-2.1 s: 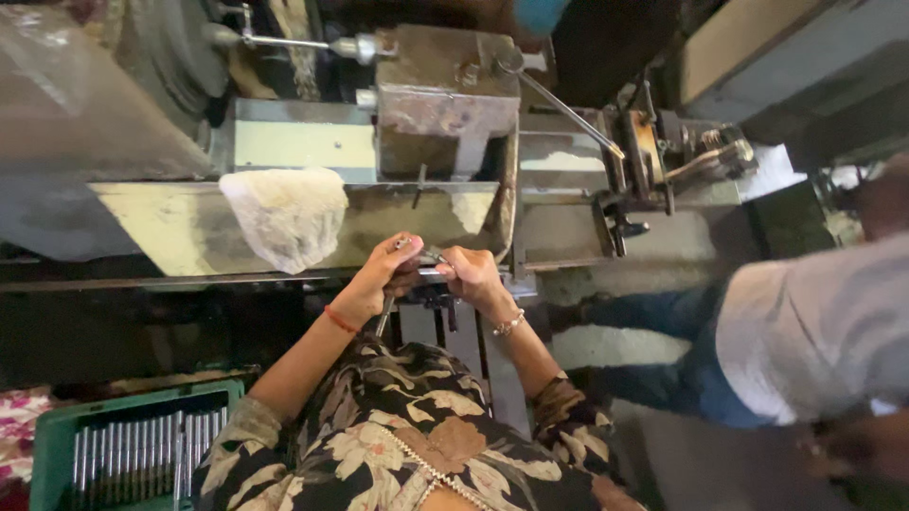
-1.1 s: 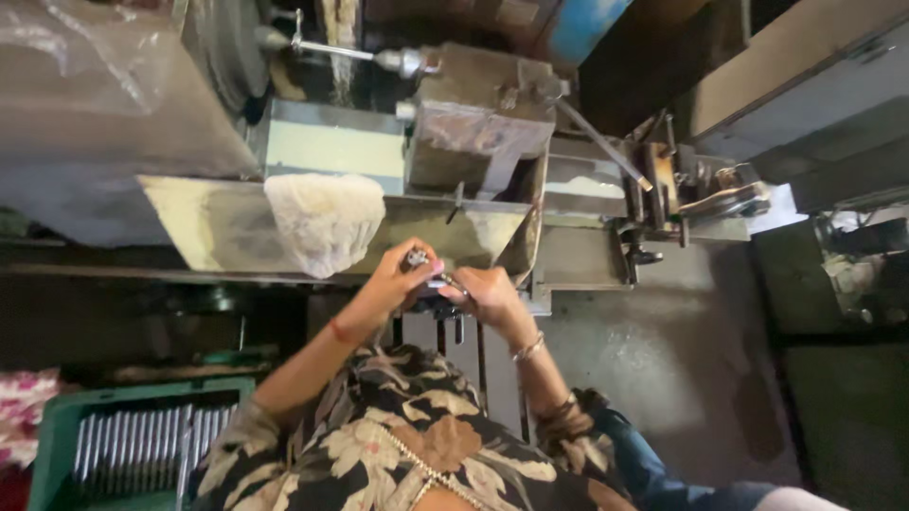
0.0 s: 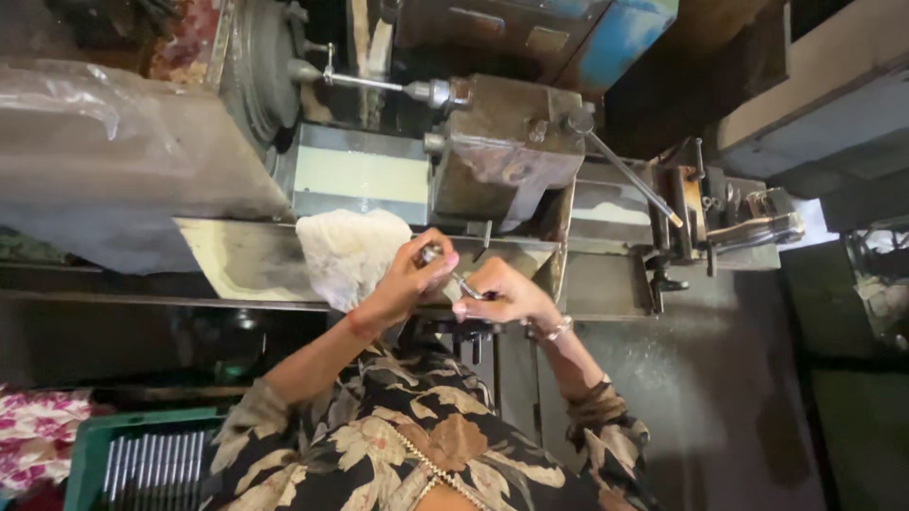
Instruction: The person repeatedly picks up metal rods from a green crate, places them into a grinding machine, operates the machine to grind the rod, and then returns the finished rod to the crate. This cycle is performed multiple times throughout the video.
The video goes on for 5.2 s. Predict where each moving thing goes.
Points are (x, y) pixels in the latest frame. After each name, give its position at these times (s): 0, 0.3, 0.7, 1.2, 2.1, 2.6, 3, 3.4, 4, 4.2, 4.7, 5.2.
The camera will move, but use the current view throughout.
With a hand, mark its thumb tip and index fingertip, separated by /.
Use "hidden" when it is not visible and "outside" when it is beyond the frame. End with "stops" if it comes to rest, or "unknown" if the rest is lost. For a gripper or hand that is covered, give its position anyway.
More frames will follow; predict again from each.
steel rod: (365, 82) (365, 82) (367, 77) (354, 101) (349, 88) (342, 60) (304, 211) (175, 385) (370, 373) (363, 402) outside outside
steel rod: (419, 277) (419, 176) (375, 115) (369, 97) (367, 78) (366, 83) (366, 83) (366, 83) hidden hidden hidden hidden
metal ring clamp with screw: (330, 68) (330, 68) (330, 68) (320, 73) (313, 78) (295, 20) (310, 196) (174, 377) (374, 370) (364, 399) outside outside
metal ring clamp with screw: (430, 255) (430, 124) (361, 79) (344, 72) (335, 62) (331, 72) (327, 80) (327, 80) hidden hidden hidden hidden
left hand: (456, 255)/(449, 260) (450, 126)/(448, 129) (375, 58)/(365, 56) (366, 61)/(341, 58) (361, 52)/(332, 54) (338, 15)/(333, 30) (318, 201)/(320, 213) (202, 361)/(175, 392) (394, 380)/(384, 405) (384, 417)/(371, 441) outside outside
right hand: (457, 311)/(471, 316) (585, 180)/(584, 183) (667, 170)/(666, 196) (677, 164)/(671, 181) (665, 183)/(664, 198) (588, 304)/(580, 311) (545, 329)/(549, 334) (573, 320)/(563, 322) (432, 389)/(420, 404) (404, 427)/(400, 444) outside outside

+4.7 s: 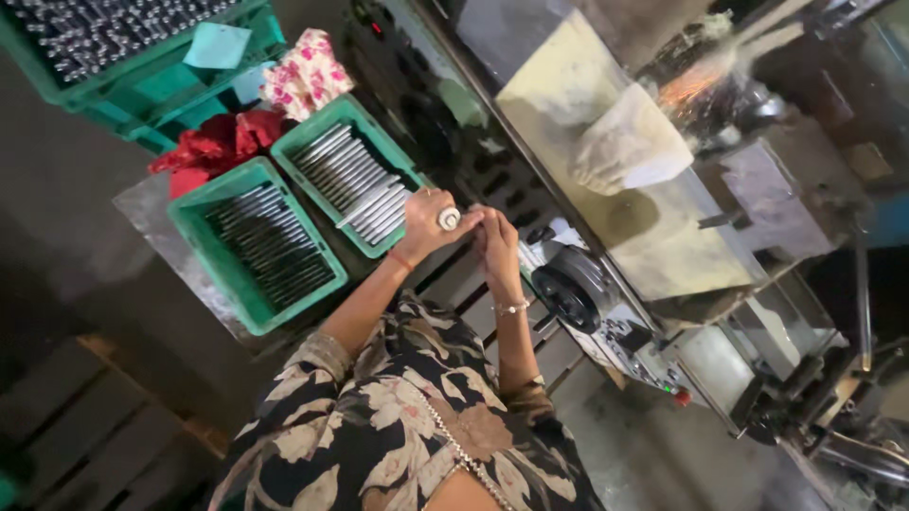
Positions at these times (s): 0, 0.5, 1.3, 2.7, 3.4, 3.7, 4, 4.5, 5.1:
steel rod: (445, 220) (366, 159) (367, 176) hidden hidden hidden hidden hidden hidden
steel rod: hidden hidden hidden hidden (497, 211) (578, 269) (613, 293) (600, 288) (645, 266)
metal ring clamp with screw: (450, 219) (372, 149) (525, 314) (470, 240) (559, 256) (606, 276) (623, 294) (634, 279) (663, 262)
left hand: (476, 209)/(445, 216) (393, 151)/(393, 165) (377, 178)/(370, 176) (317, 261)/(307, 270) (501, 218)/(492, 224) (589, 281)/(603, 261) (622, 315)/(635, 297) (648, 294)/(636, 288) (683, 282)/(674, 271)
right hand: (490, 208)/(472, 210) (405, 156)/(400, 152) (533, 338)/(535, 335) (482, 258)/(484, 254) (570, 282)/(570, 274) (616, 305)/(616, 296) (637, 328)/(622, 324) (648, 311)/(642, 317) (667, 295)/(666, 294)

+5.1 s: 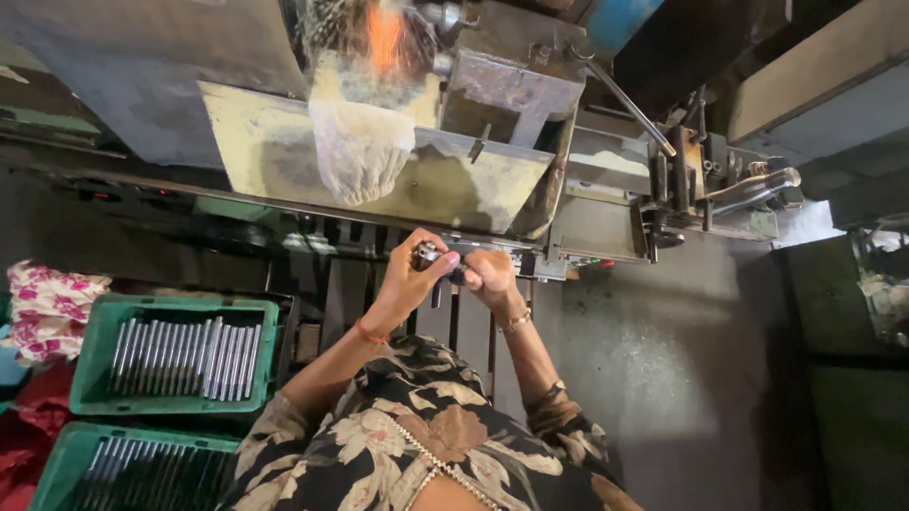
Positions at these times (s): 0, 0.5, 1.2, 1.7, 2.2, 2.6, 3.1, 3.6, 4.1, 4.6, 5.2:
steel rod: (418, 270) (407, 246) (384, 260) (378, 209) (402, 55) (394, 40) (399, 44) (402, 40) (404, 5) (386, 5) outside
metal ring clamp with screw: (428, 254) (417, 231) (401, 220) (391, 171) (389, 8) (368, 5) outside outside outside outside outside
left hand: (456, 256)/(443, 252) (435, 234)/(429, 238) (418, 220)/(409, 223) (403, 169)/(398, 170) outside outside outside outside outside outside outside
right hand: (459, 271)/(465, 263) (434, 262)/(448, 264) (422, 255)/(432, 272) (409, 200)/(425, 210) (635, 75)/(643, 92) (660, 87)/(661, 118) (666, 93)/(662, 122) (670, 87)/(667, 111) (671, 88)/(666, 106) (672, 88)/(666, 106) (661, 107)/(656, 129)

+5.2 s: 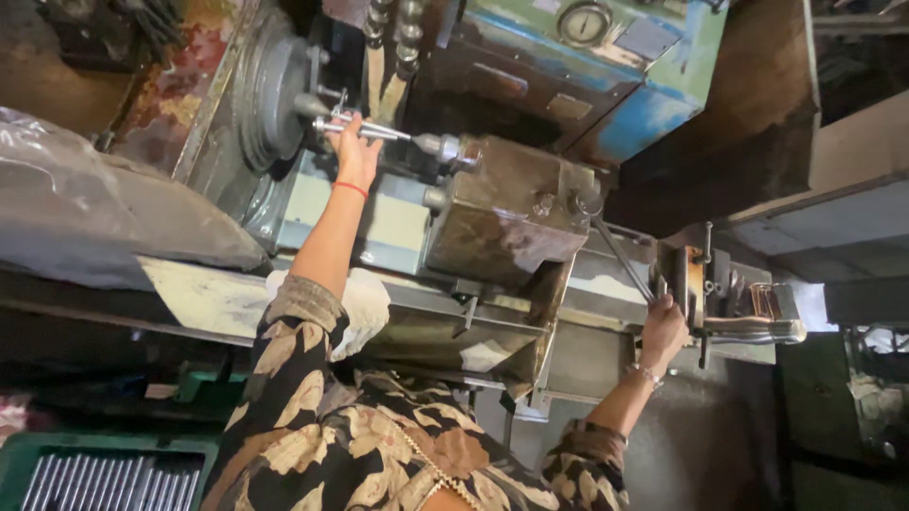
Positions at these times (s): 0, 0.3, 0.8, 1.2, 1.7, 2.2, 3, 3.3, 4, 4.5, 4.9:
steel rod: (355, 131) (360, 131) (337, 128) (203, 335) (74, 510) outside outside outside (254, 448) (215, 426) (217, 460)
metal ring clamp with screw: (321, 125) (320, 124) (289, 88) (204, 323) (74, 501) outside outside outside (201, 454) (214, 419) (216, 458)
flat metal snap gauge: (469, 312) (469, 312) (469, 312) (469, 312) (446, 315) (194, 463) (227, 497) (279, 446) (321, 431) (475, 308) (456, 322)
left hand: (359, 103)/(346, 100) (359, 102)/(341, 99) (324, 91)/(325, 113) (237, 315)/(236, 332) (91, 489)/(99, 502) (78, 503)/(84, 481) outside/(103, 500) outside/(173, 497) (201, 421)/(204, 401) (245, 407)/(237, 413) (256, 436)/(242, 459)
right hand: (669, 294)/(661, 308) (673, 299)/(670, 307) (527, 409)/(546, 404) (571, 406)/(562, 418) (434, 311)/(454, 323) (157, 504)/(184, 488) outside (249, 479)/(268, 477) (328, 453)/(329, 450) (457, 331)/(477, 337) (375, 407)/(373, 410)

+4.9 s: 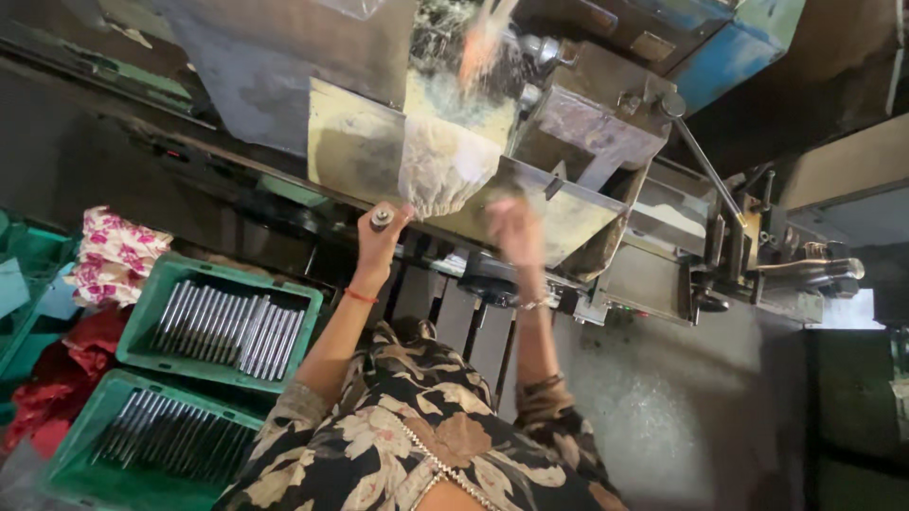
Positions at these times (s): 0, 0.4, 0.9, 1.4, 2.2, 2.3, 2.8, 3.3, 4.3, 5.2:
steel rod: (379, 223) (340, 267) (261, 311) (234, 335) (253, 335) hidden hidden hidden hidden hidden
steel rod: hidden hidden hidden hidden hidden hidden hidden hidden (422, 263) (421, 282)
metal ring clamp with screw: (382, 217) (343, 262) (263, 305) (320, 268) (420, 313) (418, 311) (390, 307) (399, 313) (443, 258) (451, 244)
left hand: (411, 209)/(396, 228) (368, 245)/(352, 271) (281, 278)/(271, 311) (249, 315)/(239, 308) (274, 296)/(256, 300) (235, 308)/(227, 310) (252, 454)/(241, 468) (257, 467)/(243, 476) (430, 272)/(431, 249) (469, 253)/(460, 253)
right hand: (499, 208)/(493, 218) (401, 255)/(386, 261) (305, 293)/(305, 288) (360, 279)/(356, 271) (442, 327)/(440, 320) (440, 326)/(440, 318) (413, 317)/(411, 313) (420, 322)/(421, 317) (471, 280)/(468, 270) (479, 275)/(489, 276)

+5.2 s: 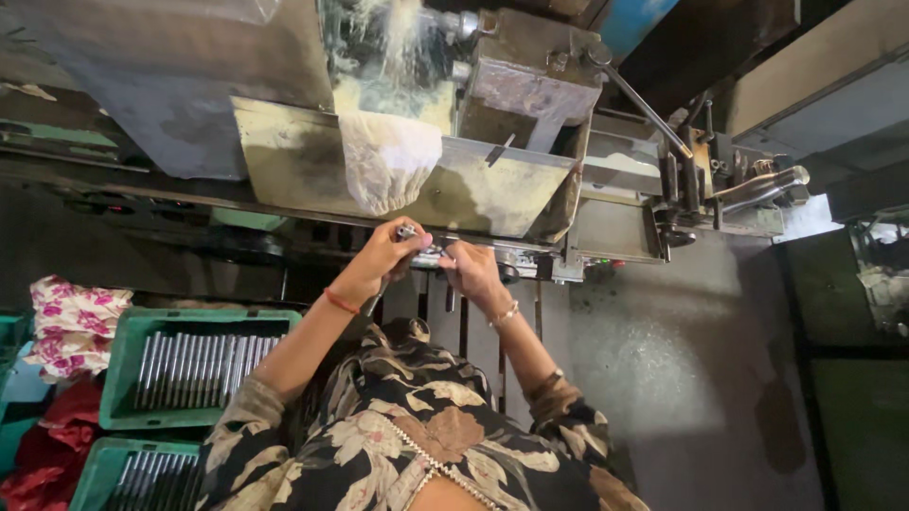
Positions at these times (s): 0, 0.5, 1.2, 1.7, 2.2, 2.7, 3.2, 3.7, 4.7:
steel rod: (386, 277) (326, 254) (359, 314) (382, 281) (405, 284) (385, 289) (370, 286) (432, 67) (405, 3)
metal ring clamp with screw: (408, 233) (330, 242) (379, 263) (389, 268) (415, 273) (395, 276) (385, 256) (435, 21) outside
left hand: (426, 237)/(418, 239) (364, 227)/(345, 235) (401, 265)/(393, 268) (420, 277)/(405, 266) (443, 285)/(426, 273) (419, 288)/(409, 281) (409, 264)/(399, 264) (455, 10)/(448, 17) outside
right hand: (441, 257)/(453, 256) (561, 211)/(552, 205) (407, 292)/(432, 282) (420, 297)/(443, 280) (443, 299)/(465, 290) (427, 338)/(460, 322) (410, 301)/(432, 312) (606, 91)/(614, 99) (693, 92)/(683, 115)

